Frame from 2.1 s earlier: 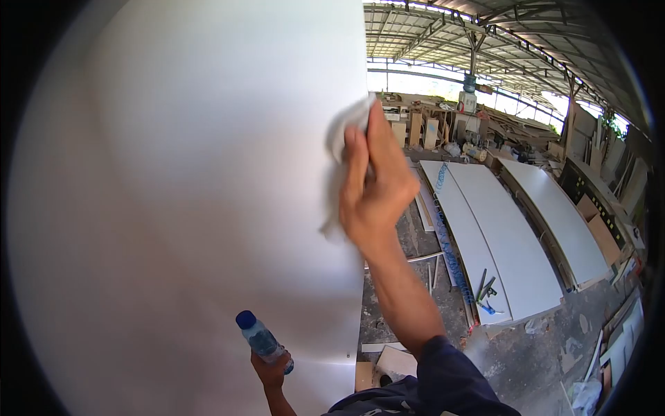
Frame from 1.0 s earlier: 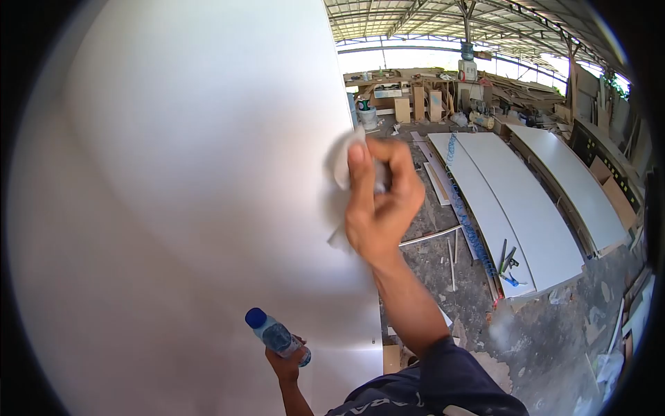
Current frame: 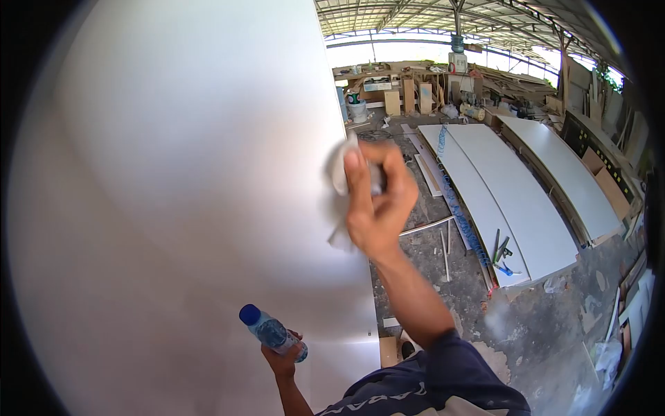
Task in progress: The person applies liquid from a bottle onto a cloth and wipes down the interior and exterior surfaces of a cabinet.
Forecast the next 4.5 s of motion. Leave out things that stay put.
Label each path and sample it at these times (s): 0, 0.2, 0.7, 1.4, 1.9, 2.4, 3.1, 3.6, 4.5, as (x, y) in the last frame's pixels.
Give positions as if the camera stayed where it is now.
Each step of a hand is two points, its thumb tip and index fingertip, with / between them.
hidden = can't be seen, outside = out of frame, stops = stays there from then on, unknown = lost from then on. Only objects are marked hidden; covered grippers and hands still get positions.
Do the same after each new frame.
white cloth: (342, 171) (320, 119) (332, 130) (333, 156) (327, 130) (338, 183) (338, 205) (318, 180) (317, 150)
right hand: (349, 149)/(352, 150) outside/(320, 4) (338, 109)/(348, 109) (339, 131)/(349, 130) (338, 122)/(345, 123) (340, 157)/(349, 155) (340, 189)/(341, 187) (318, 198)/(328, 193) (309, 147)/(321, 149)

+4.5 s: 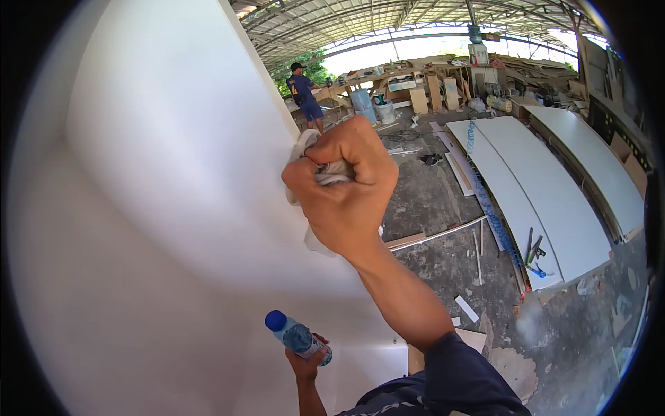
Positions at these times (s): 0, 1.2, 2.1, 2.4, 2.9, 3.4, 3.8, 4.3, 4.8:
white cloth: (317, 170) (310, 152) (236, 74) (246, 49) (289, 4) (277, 0) outside outside outside
right hand: (309, 167)/(320, 169) (309, 153)/(314, 151) (192, 140)/(166, 89) (192, 106)/(177, 65) (187, 63)/(185, 34) (184, 62)/(169, 37) (156, 17)/(172, 7) (161, 12)/(168, 10) (165, 17)/(174, 14)

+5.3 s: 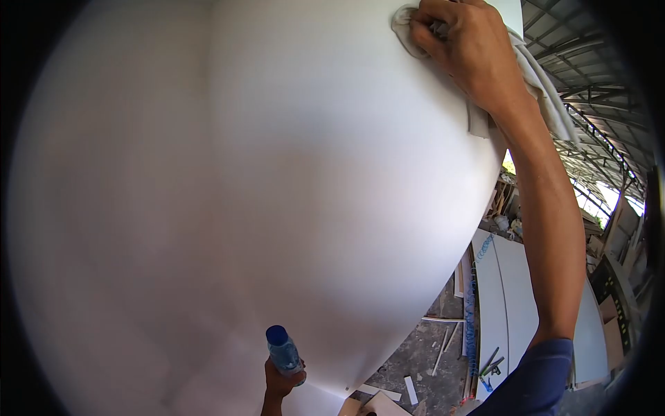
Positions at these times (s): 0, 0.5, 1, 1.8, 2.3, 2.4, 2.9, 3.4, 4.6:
white cloth: (528, 71) (553, 71) (388, 23) (576, 109) (540, 115) (499, 88) (476, 148) (351, 309) (379, 304)
right hand: (429, 16)/(436, 23) outside (289, 14)/outside (498, 49)/(507, 20) (435, 73)/(458, 34) (382, 77)/(397, 35) (397, 135)/(392, 94) (332, 298)/(317, 282) (355, 297)/(343, 284)

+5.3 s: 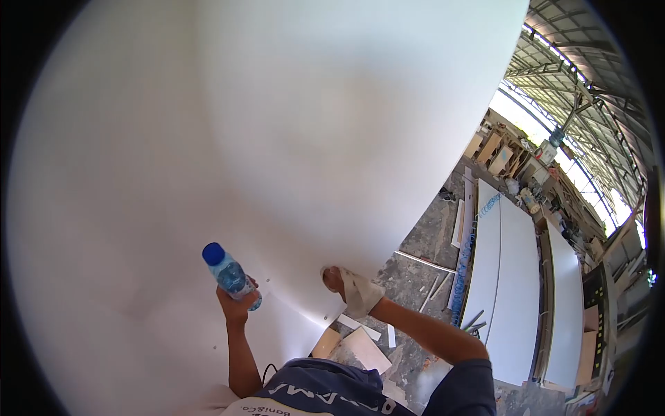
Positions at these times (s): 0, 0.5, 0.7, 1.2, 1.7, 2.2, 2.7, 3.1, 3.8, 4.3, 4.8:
white cloth: (359, 292) (616, 95) (505, 194) (572, 133) (547, 163) (547, 151) (580, 106) (592, 88) (551, 145) (550, 135) (545, 142)
left hand: (255, 293)/(243, 274) (266, 298)/(249, 271) stops

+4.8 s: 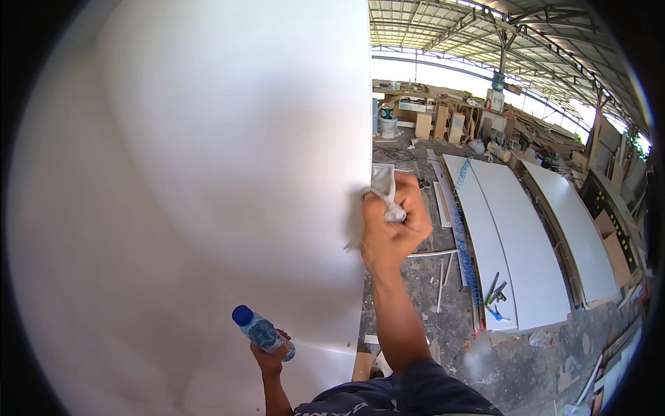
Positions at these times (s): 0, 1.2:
white cloth: (384, 192) (378, 166)
right hand: (372, 187)/(380, 200) (367, 174)/(375, 179)

